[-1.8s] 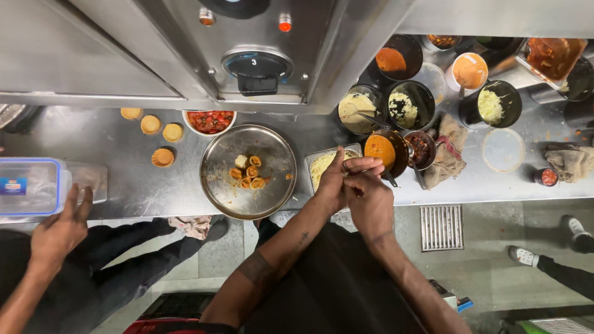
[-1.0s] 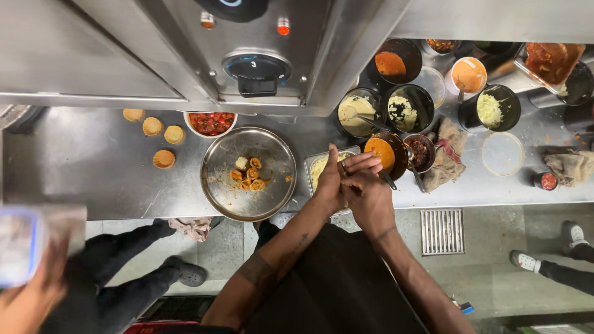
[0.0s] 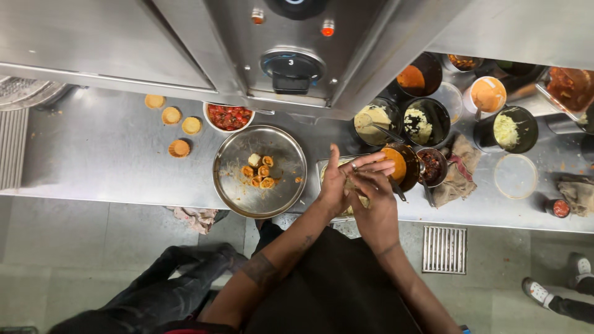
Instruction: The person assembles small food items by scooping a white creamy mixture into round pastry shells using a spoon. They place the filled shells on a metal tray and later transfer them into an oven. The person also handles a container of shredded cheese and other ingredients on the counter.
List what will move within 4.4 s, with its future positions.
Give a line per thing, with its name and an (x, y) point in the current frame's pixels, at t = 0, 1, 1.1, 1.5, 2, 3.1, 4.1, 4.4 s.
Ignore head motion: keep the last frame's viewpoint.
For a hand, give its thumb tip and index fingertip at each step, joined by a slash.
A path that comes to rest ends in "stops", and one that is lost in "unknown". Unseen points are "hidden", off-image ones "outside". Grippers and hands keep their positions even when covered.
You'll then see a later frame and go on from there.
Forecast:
shredded cheese ball: hidden (304, 181) (296, 176) (258, 165) (247, 170) (259, 172) stops
left hand: (328, 145)/(382, 154) (264, 153)/(314, 160) (249, 158)/(295, 166) (134, 174)/(178, 157) (140, 156)/(182, 144) (329, 152)/(335, 160) (318, 201)/(314, 203) (306, 199)/(307, 206)
right hand: (350, 191)/(351, 171) (301, 189)/(296, 175) (295, 184)/(291, 171) (254, 169)/(257, 159) (244, 180)/(244, 172) (355, 210)/(359, 193) (339, 210)/(343, 197) (337, 203)/(336, 199)

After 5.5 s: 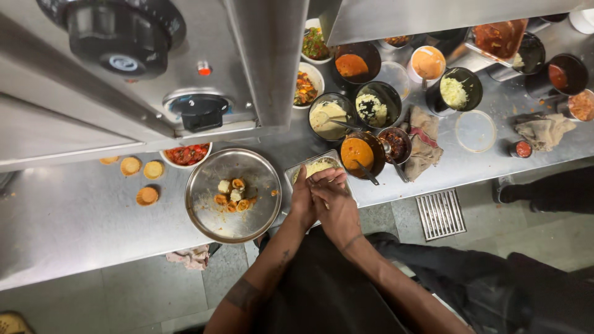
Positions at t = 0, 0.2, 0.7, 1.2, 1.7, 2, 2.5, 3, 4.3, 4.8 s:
shredded cheese ball: hidden hidden hidden (329, 185) (323, 191) (322, 190) (320, 188) (322, 188) (345, 175) (246, 184)
left hand: (301, 165)/(333, 171) (302, 166)/(337, 168) (306, 167)/(343, 165) (306, 162)/(352, 168) (297, 167)/(346, 162) (300, 169)/(349, 171) (289, 163)/(337, 159) (289, 164)/(335, 160) (270, 178)/(302, 171) (139, 255)/(178, 243)
right hand: (316, 196)/(313, 186) (321, 198)/(316, 189) (331, 194)/(328, 188) (337, 197)/(328, 184) (334, 205)/(319, 194) (324, 206)/(319, 200) (316, 199)/(312, 187) (318, 202)/(310, 191) (330, 189)/(328, 182) (208, 209)/(207, 202)

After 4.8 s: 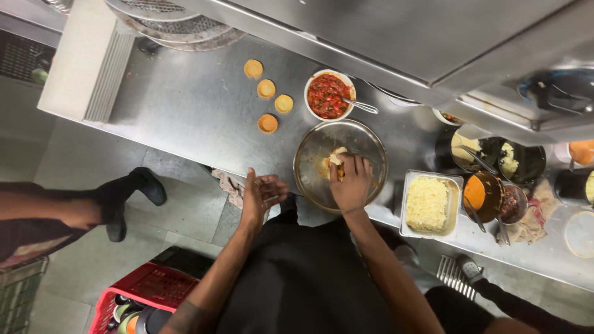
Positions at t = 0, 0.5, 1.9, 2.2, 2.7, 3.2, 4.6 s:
shredded cheese ball: hidden hidden hidden (412, 203) (443, 210) (462, 216) hidden
left hand: (248, 170)/(275, 178) (255, 165)/(282, 175) (382, 196)/(377, 209) (399, 168)/(397, 187) (441, 182)/(462, 203) (459, 175)/(491, 205) (438, 177)/(481, 204)
right hand: (332, 164)/(339, 157) (328, 171)/(331, 163) (393, 208)/(396, 204) (412, 208)/(412, 201) (456, 221)/(456, 207) (467, 221)/(473, 203) (463, 221)/(459, 217)

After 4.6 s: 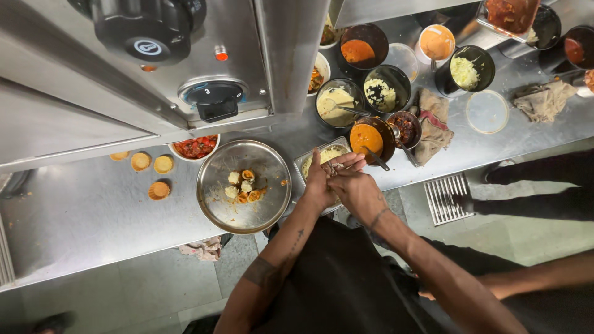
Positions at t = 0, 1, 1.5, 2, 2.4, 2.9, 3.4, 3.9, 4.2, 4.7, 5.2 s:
shredded cheese ball: hidden (333, 190) (338, 182) (358, 166) (331, 172) (265, 188) (250, 196) stops
left hand: (312, 151)/(356, 156) (315, 150)/(362, 162) (320, 150)/(341, 148) (323, 161)/(335, 159) (235, 186)/(281, 179) (171, 231)/(201, 223) (233, 213)/(235, 207) stops
right hand: (334, 186)/(330, 183) (334, 189)/(330, 184) (337, 189)/(333, 174) (352, 178)/(350, 167) (320, 186)/(316, 174) (252, 201)/(250, 192) (232, 209)/(225, 202) (232, 206)/(228, 197) (234, 202)/(234, 198) (230, 209)/(232, 202) (230, 207)/(228, 201)

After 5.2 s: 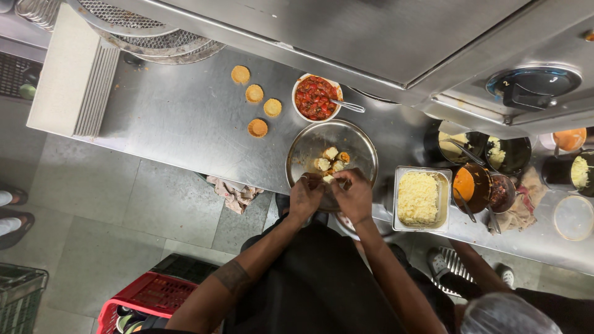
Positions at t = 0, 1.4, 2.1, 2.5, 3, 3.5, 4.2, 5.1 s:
left hand: (323, 184)/(318, 177) (346, 185)/(346, 187) (397, 180)/(407, 198) (424, 174)/(437, 178) (426, 166)/(441, 179) (400, 168)/(429, 188) (394, 195)/(402, 207) (411, 206)/(401, 205)
right hand: (333, 179)/(335, 173) (397, 199)/(393, 190) (441, 228)/(441, 222) (449, 222)/(450, 207) (457, 226)/(454, 213) (470, 222)/(473, 214) (484, 214)/(482, 208) (482, 216)/(481, 210)

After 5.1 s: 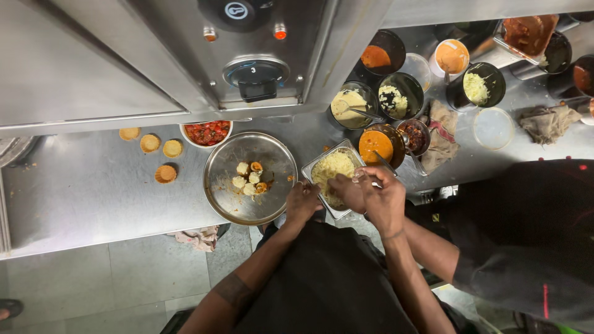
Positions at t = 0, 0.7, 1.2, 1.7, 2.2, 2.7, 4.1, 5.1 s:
shredded cheese ball: hidden hidden hidden (337, 190) (333, 176) (333, 179) (347, 176) (351, 171)
left hand: (320, 186)/(315, 187) (318, 180)/(310, 178) (316, 176)/(311, 179) (315, 175)/(309, 181) (314, 145)/(345, 152) (312, 139)/(358, 154) (320, 145)/(363, 140) (323, 149)/(331, 140)
right hand: (361, 176)/(360, 170) (352, 181)/(351, 170) (340, 193)/(341, 194) (336, 191)/(335, 190) (340, 182)/(335, 169) (337, 182)/(335, 171) (351, 180)/(348, 168) (360, 171)/(358, 163)

